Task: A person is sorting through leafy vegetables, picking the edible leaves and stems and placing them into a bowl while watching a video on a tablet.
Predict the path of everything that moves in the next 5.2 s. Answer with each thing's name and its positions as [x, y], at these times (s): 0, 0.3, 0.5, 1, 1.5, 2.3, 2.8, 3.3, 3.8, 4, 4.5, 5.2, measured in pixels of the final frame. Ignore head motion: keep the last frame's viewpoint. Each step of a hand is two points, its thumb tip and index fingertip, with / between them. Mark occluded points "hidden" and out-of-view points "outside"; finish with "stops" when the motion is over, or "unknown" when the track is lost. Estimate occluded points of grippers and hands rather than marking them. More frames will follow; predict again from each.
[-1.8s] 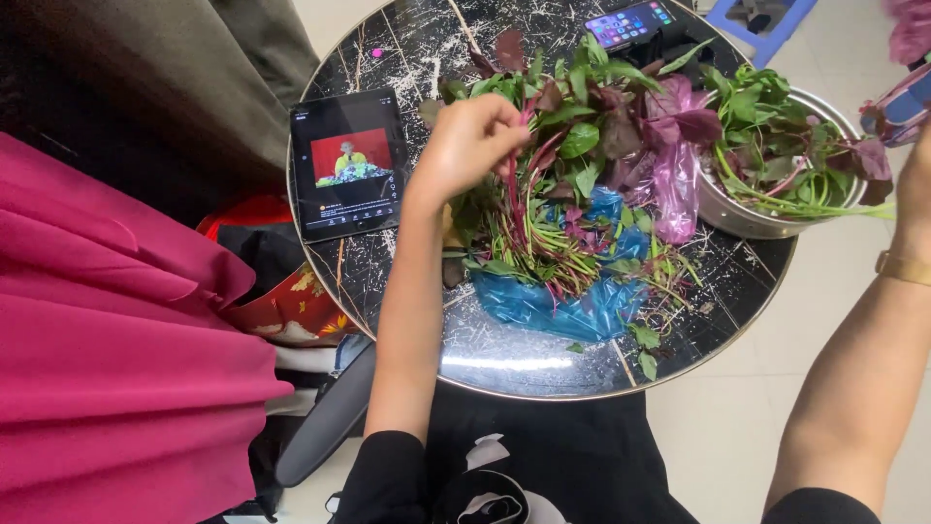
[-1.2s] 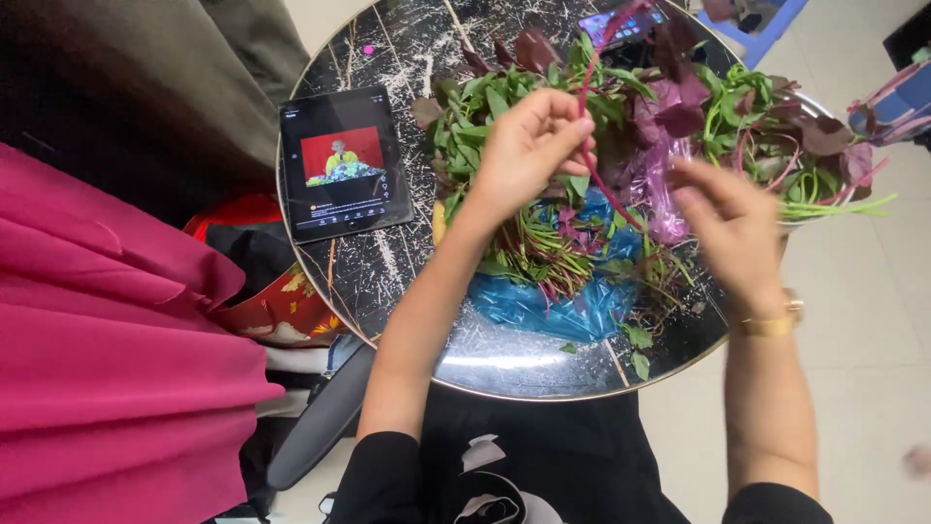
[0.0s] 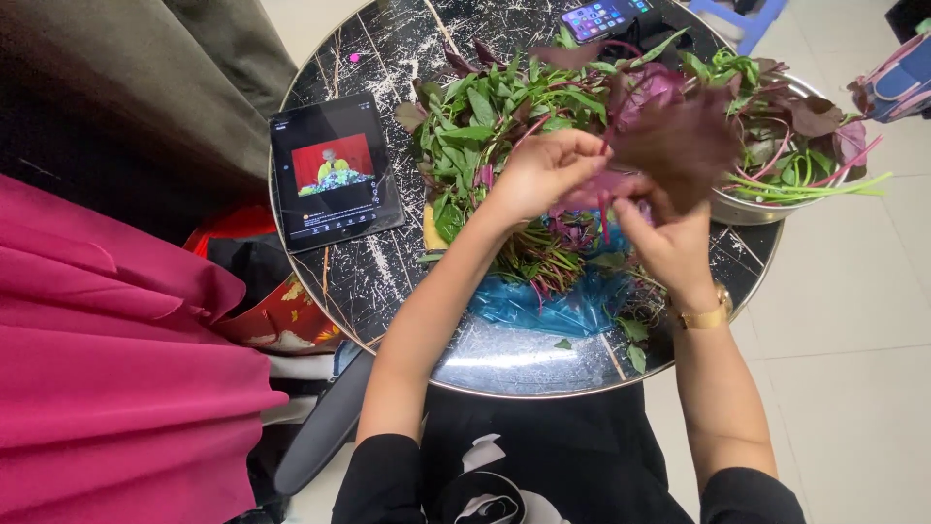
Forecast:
long red amaranth stem with purple leaves: [617, 124] [605, 113] [630, 111] [472, 72] [524, 100] [549, 111] [580, 134] [288, 89] [576, 70] [678, 127] [812, 59] [724, 131]
left hand: [603, 159]/[610, 157] [604, 174]/[606, 175] [588, 169]/[588, 172] [499, 91]/[497, 101] [558, 114]/[551, 116] [587, 153]/[582, 149] [538, 196]/[549, 199] [317, 168]/[331, 151] [545, 163]/[567, 151] [625, 204]/[641, 191] [576, 153]/[581, 119] [509, 180]/[502, 178]
right hand: [618, 200]/[619, 193] [729, 117]/[725, 115] [839, 79]/[838, 78] [802, 133]/[789, 129] [586, 200]/[589, 198] [593, 191]/[591, 196] [764, 125]/[756, 124] [687, 236]/[679, 230] [657, 256]/[667, 234] [670, 230]/[666, 208] [805, 102]/[799, 109] [538, 228]/[541, 219]

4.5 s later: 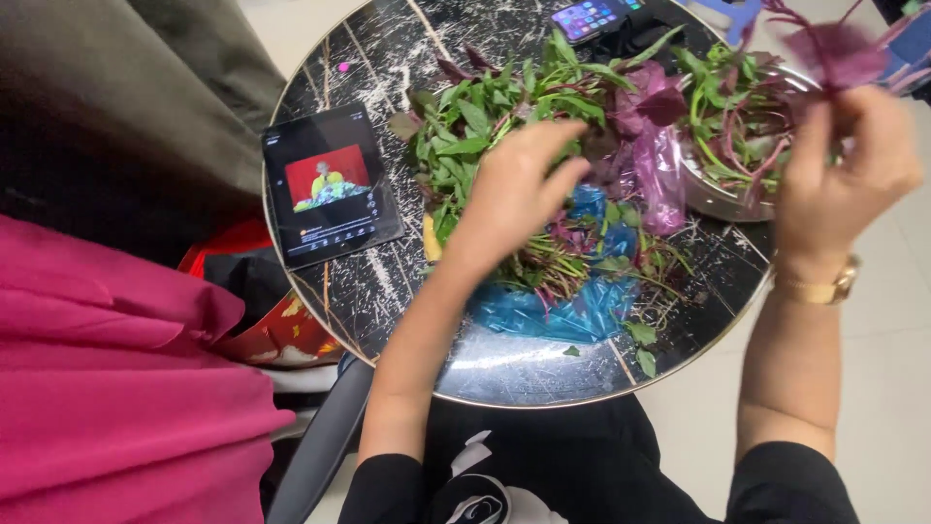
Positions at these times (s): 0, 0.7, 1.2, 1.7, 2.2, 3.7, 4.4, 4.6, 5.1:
long red amaranth stem with purple leaves: [822, 58] [727, 130] [727, 130] [727, 130] [727, 130] [727, 130] hidden hidden hidden
green amaranth sprig: hidden [522, 144] [548, 132] [578, 155] [535, 97] hidden hidden hidden hidden
short red amaranth stem with purple leaves: hidden hidden hidden hidden hidden [628, 164] [639, 123] [709, 160] [715, 129]
left hand: [582, 162]/[585, 127] [510, 186]/[503, 184] [532, 159]/[523, 155] [576, 165]/[576, 142] [529, 149]/[524, 128] [622, 213]/[625, 199] [599, 186]/[606, 181] [635, 221]/[636, 216] [522, 142]/[521, 108]
right hand: [815, 102]/[809, 109] [543, 236]/[546, 227] [536, 222]/[528, 214] [572, 230]/[570, 226] [721, 216]/[708, 210] [675, 198]/[676, 195] [637, 214]/[640, 193] [673, 175]/[664, 186] [680, 175]/[683, 173]

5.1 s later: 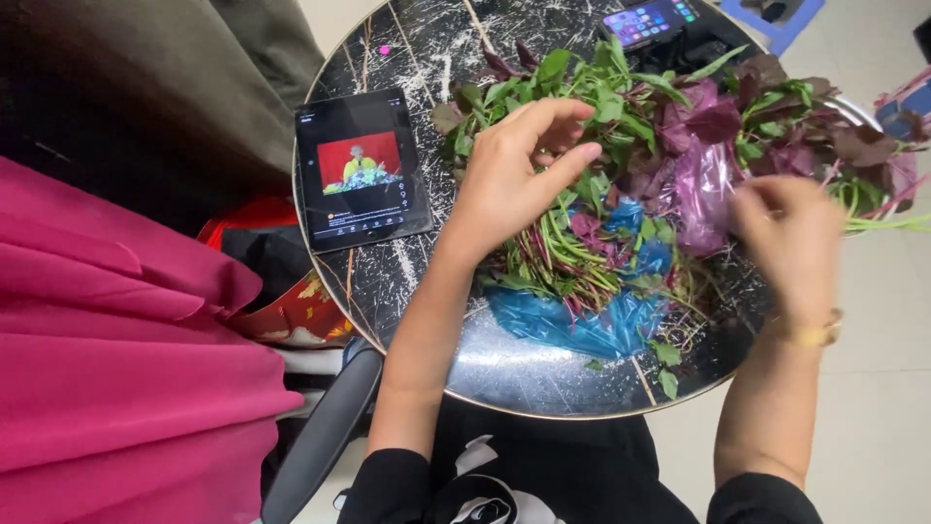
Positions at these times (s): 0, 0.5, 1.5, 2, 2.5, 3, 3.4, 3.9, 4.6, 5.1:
long green amaranth stem: hidden [572, 177] [606, 105] [614, 127] [695, 191] [472, 88] [678, 126] outside [773, 132] [773, 132]
thin red amaranth stem with mixed leaves: hidden hidden hidden hidden hidden hidden hidden hidden [559, 210] [592, 189]
left hand: [590, 148]/[592, 113] [544, 122]/[546, 97] [641, 163]/[644, 154] [647, 174]/[660, 143] [654, 242]/[677, 233] [510, 171]/[518, 153] [660, 237]/[682, 220] [668, 217]/[675, 191] [579, 154]/[587, 126] [571, 154]/[577, 126]
right hand: [734, 195]/[736, 193] [585, 197]/[580, 196] [647, 191]/[650, 184] [662, 199]/[663, 200] [811, 157]/[811, 157] [752, 258]/[747, 258] [732, 253]/[720, 232] [869, 159]/[862, 171] [530, 251]/[556, 240] [614, 224]/[612, 216]

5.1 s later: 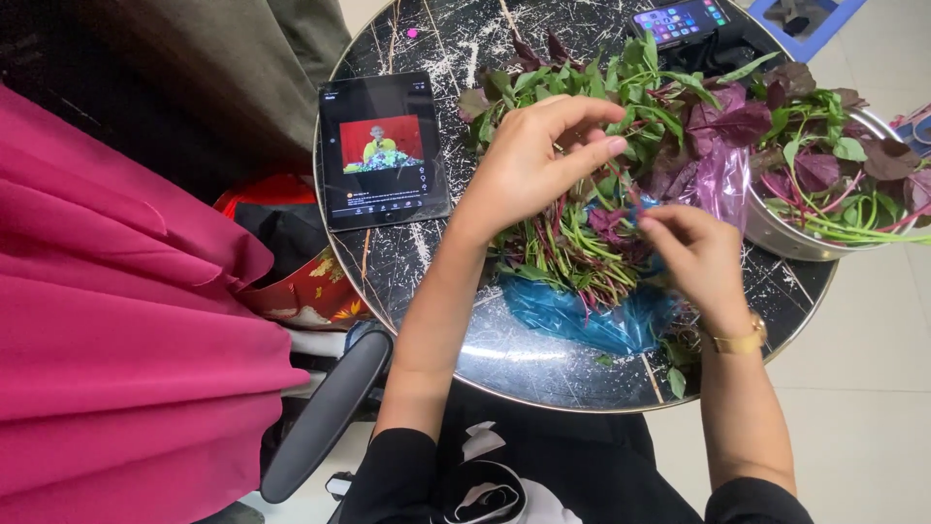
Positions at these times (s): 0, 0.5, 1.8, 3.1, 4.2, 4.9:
thin red amaranth stem with mixed leaves: [623, 186] [675, 177] [679, 167] [630, 114] hidden hidden
left hand: [618, 145]/[624, 118] [686, 182]/[669, 201] [691, 176]/[695, 165] [623, 160]/[657, 138] [572, 164]/[582, 144] [605, 166]/[610, 178]
right hand: [642, 223]/[640, 215] [683, 234]/[684, 228] [706, 225]/[710, 222] [696, 236]/[732, 214] [729, 211]/[732, 204] [774, 203]/[770, 204]

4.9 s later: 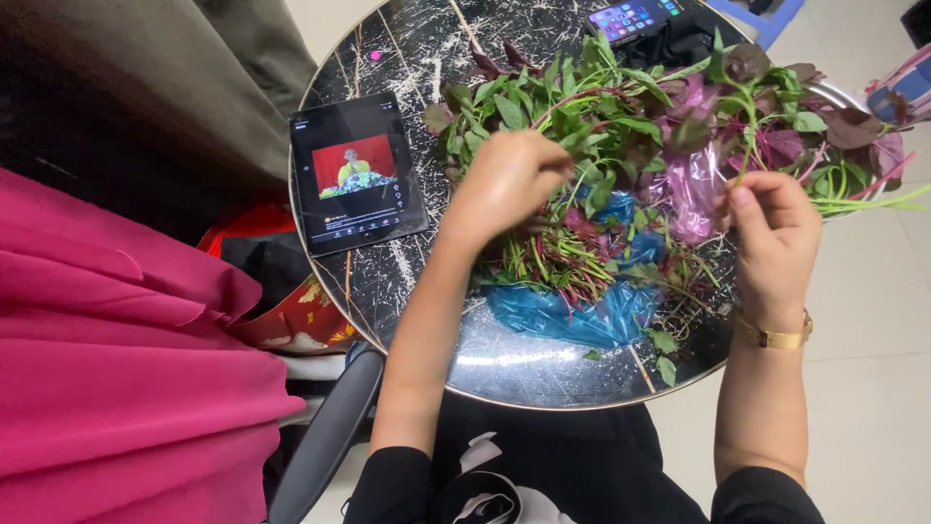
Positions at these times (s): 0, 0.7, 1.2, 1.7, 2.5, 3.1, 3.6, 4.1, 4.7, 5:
slender green amaranth stem: [748, 128] [734, 146] [627, 219] [627, 219] [627, 219] [627, 219] [627, 219] [627, 219] [627, 219] [601, 218]
small amaranth sprig with dark purple leaf: hidden [620, 163] [578, 117] [576, 116] [679, 217] [691, 234] [616, 149] [631, 240] [800, 127] hidden
left hand: [562, 170]/[570, 180] [628, 182]/[638, 173] [594, 126]/[602, 119] [589, 122]/[595, 117] [675, 224]/[680, 213] [675, 224]/[676, 226] [591, 122]/[598, 118] [657, 185]/[666, 182] [642, 189]/[653, 172] [622, 173]/[626, 160]
right hand: [731, 188]/[728, 189] [709, 197]/[709, 196] [655, 221]/[646, 197] [670, 218]/[675, 208] [698, 222]/[711, 210] [703, 232]/[705, 234] [690, 245]/[691, 245] [696, 249]/[737, 206] [784, 176]/[784, 146] [617, 240]/[621, 233]

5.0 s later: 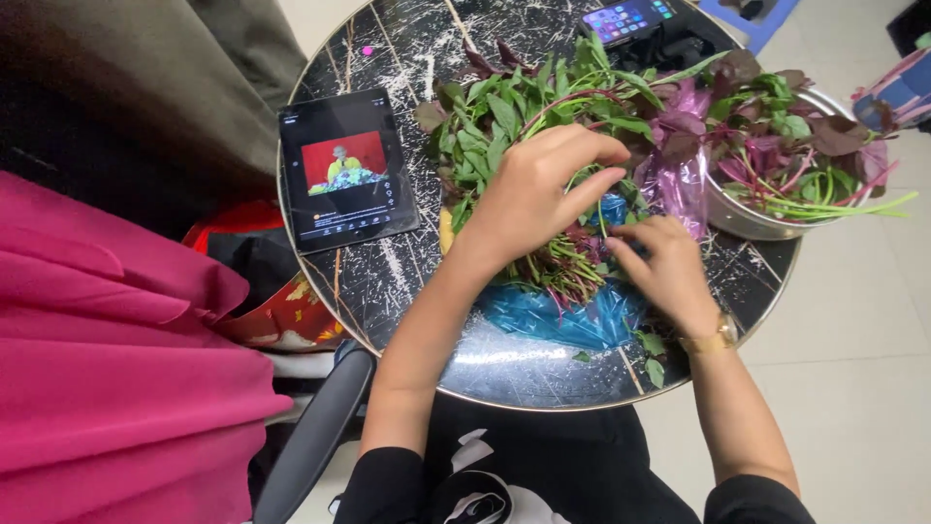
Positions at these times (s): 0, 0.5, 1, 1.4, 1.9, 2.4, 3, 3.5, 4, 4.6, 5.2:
slender green amaranth stem: [602, 215] [670, 165] [674, 152] [669, 151] [668, 140] [696, 156] [665, 133] [598, 76] [716, 136] [777, 136] [777, 136]
left hand: [620, 172]/[625, 158] [650, 210]/[645, 205] [653, 188]/[649, 188] [652, 187]/[648, 187] [653, 196]/[654, 182] [657, 217]/[668, 193] [608, 179]/[625, 168] [573, 137]/[584, 121] [653, 199]/[662, 174] [584, 171]/[583, 184] [598, 152]/[598, 146]
right hand: [612, 240]/[616, 233] [668, 216]/[664, 212] [673, 224]/[679, 217] [674, 228]/[681, 222] [668, 234]/[672, 231] [677, 220]/[679, 218] [815, 218]/[815, 216] [697, 258]/[696, 257] [707, 217]/[703, 217] [697, 211]/[702, 217] [621, 219]/[623, 213]

